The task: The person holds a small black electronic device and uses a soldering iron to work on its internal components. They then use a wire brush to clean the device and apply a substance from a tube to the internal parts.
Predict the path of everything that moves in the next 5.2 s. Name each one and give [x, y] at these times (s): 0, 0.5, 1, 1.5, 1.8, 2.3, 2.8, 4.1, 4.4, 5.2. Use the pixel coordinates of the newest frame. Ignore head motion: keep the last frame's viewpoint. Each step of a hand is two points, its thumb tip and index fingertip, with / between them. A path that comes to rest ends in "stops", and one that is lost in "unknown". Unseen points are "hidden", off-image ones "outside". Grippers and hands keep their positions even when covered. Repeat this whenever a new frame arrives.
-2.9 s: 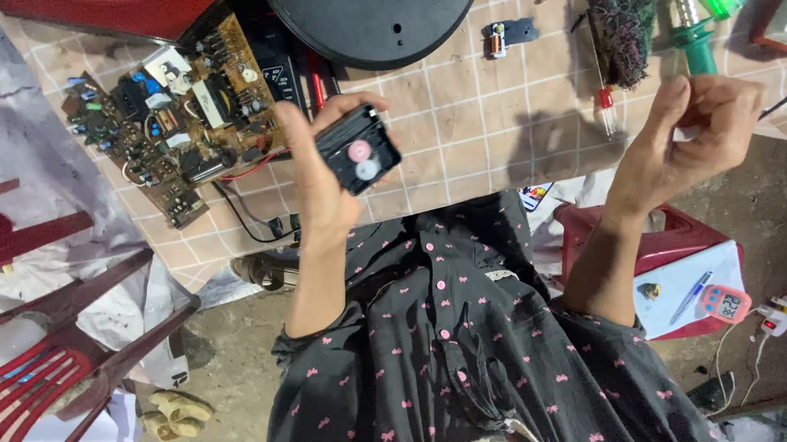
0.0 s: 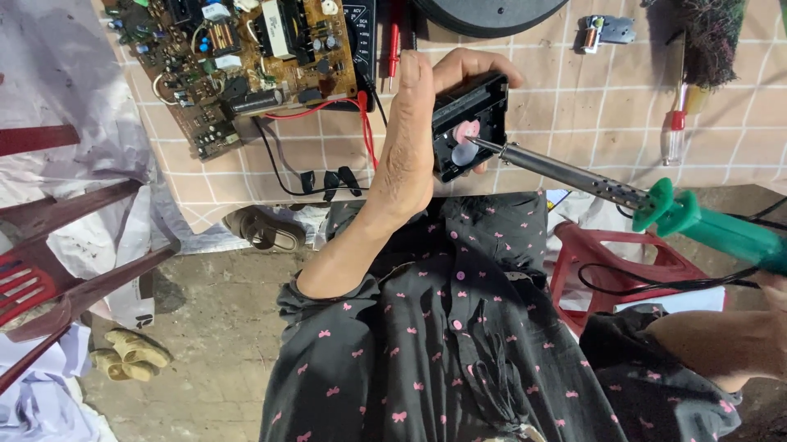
black plastic clock movement case: [469, 125] [462, 118] [471, 117] [487, 112] [505, 123] [518, 63] [527, 51] [508, 85] [510, 83] [492, 96]
pink plastic gear: [466, 131] [460, 121] [470, 122] [485, 115] [503, 128] [514, 65] [519, 62] [519, 95] [524, 97] [583, 117]
translucent white gear: [464, 153] [458, 145] [469, 144] [484, 138] [498, 149] [507, 94] [511, 87] [498, 112] [499, 112] [487, 123]
left hand: [409, 62]/[515, 90] [398, 49]/[503, 75] [411, 47]/[515, 69] [435, 41]/[532, 68] [462, 62]/[546, 79] outside/[565, 31] outside/[570, 17] [465, 58]/[542, 32] [463, 53]/[542, 31] [418, 29]/[547, 39]

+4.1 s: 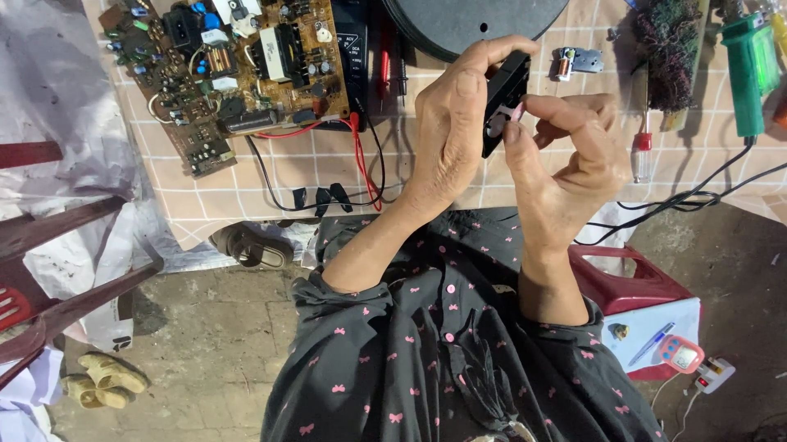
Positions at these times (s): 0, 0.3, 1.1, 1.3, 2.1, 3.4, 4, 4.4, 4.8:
black plastic clock movement case: [504, 101] [506, 100] [490, 111] [491, 115] [487, 111] [521, 131] [506, 130] stops
pink plastic gear: [514, 110] [518, 112] [573, 132] [574, 138] [600, 104] [585, 99] stops
translucent white gear: [496, 125] [497, 125] [486, 135] [489, 140] [493, 133] [504, 157] [595, 175] [557, 137] [534, 114]
left hand: [466, 75]/[533, 55] [465, 71]/[533, 53] [424, 49]/[538, 61] [426, 50]/[542, 63] [422, 60]/[524, 66] [479, 87]/[557, 97] [455, 72]/[545, 85] [448, 78]/[535, 85] [453, 83]/[540, 89]
right hand: [513, 118]/[527, 107] [517, 117]/[531, 105] [565, 143]/[582, 124] [567, 151]/[580, 130] [601, 105]/[608, 98] [517, 149]/[515, 155] [612, 173]/[610, 187] [569, 118]/[575, 125] [553, 110]/[563, 112]

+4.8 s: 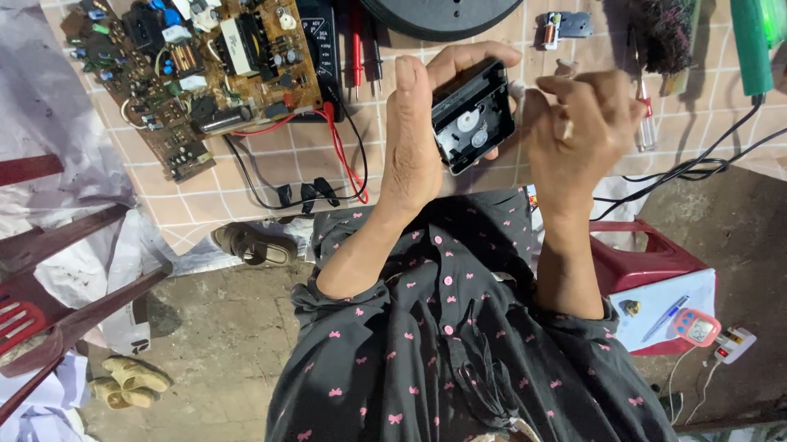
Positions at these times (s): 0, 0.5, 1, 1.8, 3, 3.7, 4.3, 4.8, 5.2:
black plastic clock movement case: [472, 117] [487, 121] [488, 120] [477, 124] [480, 125] [476, 129] [488, 135] [480, 118] [482, 102]
small clear gear: [478, 139] [488, 142] [486, 143] [483, 145] hidden hidden hidden hidden [501, 114]
left hand: [407, 67]/[509, 65] [429, 87]/[521, 71] [439, 96]/[520, 71] [414, 96]/[510, 70] [429, 101]/[512, 73] [408, 91]/[512, 76] [444, 112]/[522, 82] [423, 76]/[519, 67] [425, 56]/[513, 51]
right hand: [538, 85]/[547, 86] [493, 138]/[506, 151] [505, 140]/[510, 147] [497, 149]/[513, 142] [497, 139]/[510, 147] [532, 148]/[542, 165] [525, 141]/[525, 151] [518, 121]/[528, 129] [559, 132]/[566, 133]

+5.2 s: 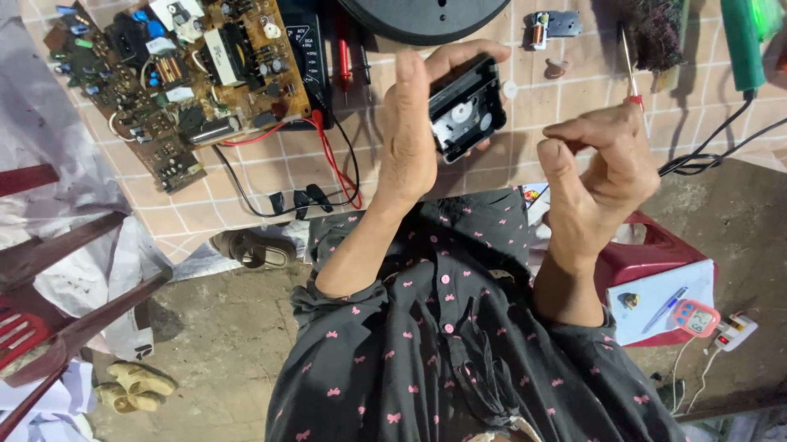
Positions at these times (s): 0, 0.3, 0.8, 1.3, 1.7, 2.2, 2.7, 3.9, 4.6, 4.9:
black plastic clock movement case: [466, 109] [491, 78] [465, 78] [418, 80] [421, 83] [418, 88] [440, 124] [453, 150] [458, 154] [456, 156]
small clear gear: [486, 122] [503, 113] [529, 100] hidden hidden hidden hidden hidden hidden hidden
dark bristly wire brush: [658, 33] [658, 33] [658, 33] [658, 33] [658, 33] [665, 3] [624, 61] [516, 159] [509, 157] [502, 170]
left hand: [405, 66]/[496, 56] [479, 81]/[508, 42] [431, 38]/[488, 19] [338, 26]/[456, 21] [343, 29]/[461, 23] [337, 34]/[455, 30] [369, 56]/[480, 79] [380, 119]/[494, 110] [385, 140]/[501, 117] [387, 138]/[499, 122]
right hand: [546, 136]/[555, 135] [545, 103]/[498, 65] [536, 99]/[528, 71] [523, 42]/[504, 15] [588, 7]/outside [649, 13]/outside [638, 70]/[671, 21] [536, 122]/[517, 132] [525, 119]/[504, 128] [509, 122]/[497, 129]

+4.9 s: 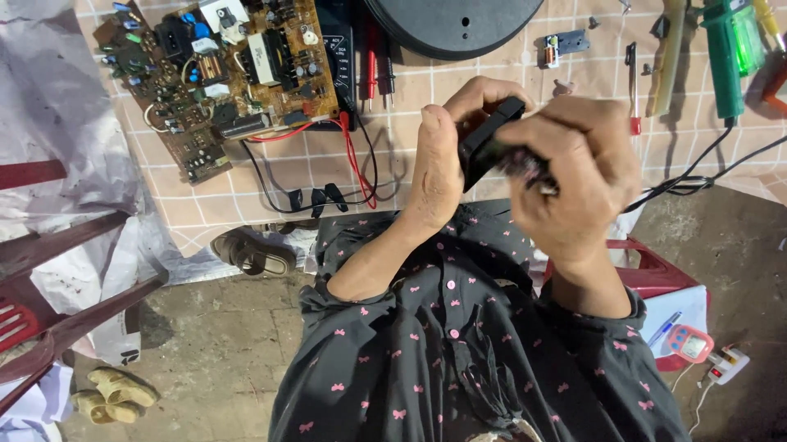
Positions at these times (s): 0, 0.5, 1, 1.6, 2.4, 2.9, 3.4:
dark bristly wire brush: [523, 163] [533, 147] [557, 155] [590, 151] [528, 162] [513, 186] [535, 153]
left hand: [431, 116]/[524, 117] [441, 114]/[528, 116] [427, 107]/[523, 112] [424, 104]/[520, 118] [447, 122]/[519, 108] [457, 115]/[518, 105] [454, 110]/[519, 104]
right hand: [531, 120]/[520, 125] [553, 124]/[537, 117] [554, 139]/[573, 132] [568, 151]/[584, 127] [542, 121]/[530, 126] [518, 144]/[508, 151] [535, 128]/[530, 131]

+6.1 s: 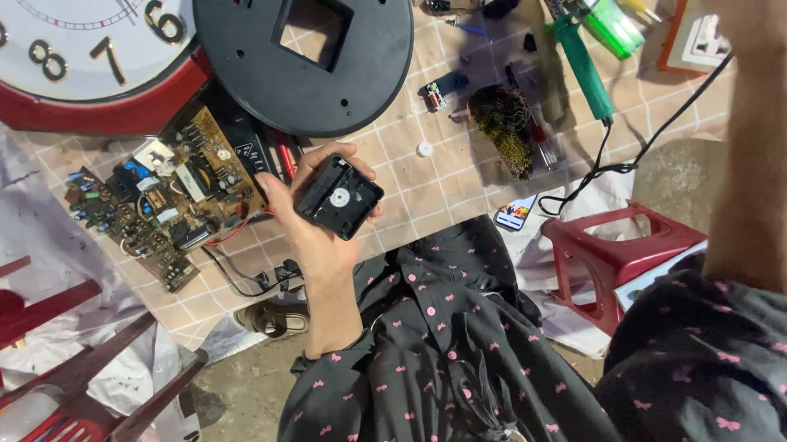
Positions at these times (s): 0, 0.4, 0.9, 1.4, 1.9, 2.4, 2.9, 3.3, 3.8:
black plastic clock movement case: [339, 196] [333, 216] [355, 190] [373, 168] [370, 171] [359, 167] stops
thin piece of solder wire: hidden [475, 70] [451, 133] [449, 171] [455, 181] [449, 222] [432, 239] [432, 226] [419, 239]
left hand: [261, 177]/[349, 156] [255, 201]/[346, 170] [286, 185]/[363, 143] [345, 153]/[362, 131] [356, 158]/[354, 145] [423, 244]/[427, 229] [417, 232]/[420, 231] [407, 236]/[406, 238] [383, 253]/[385, 254]
right hand: outside/[698, 15] [485, 92]/[496, 109] [461, 158]/[469, 176] [464, 175]/[470, 181] [480, 174]/[486, 182] [475, 202]/[468, 208] [445, 237]/[447, 240] [463, 216]/[460, 219] [464, 218]/[454, 220]

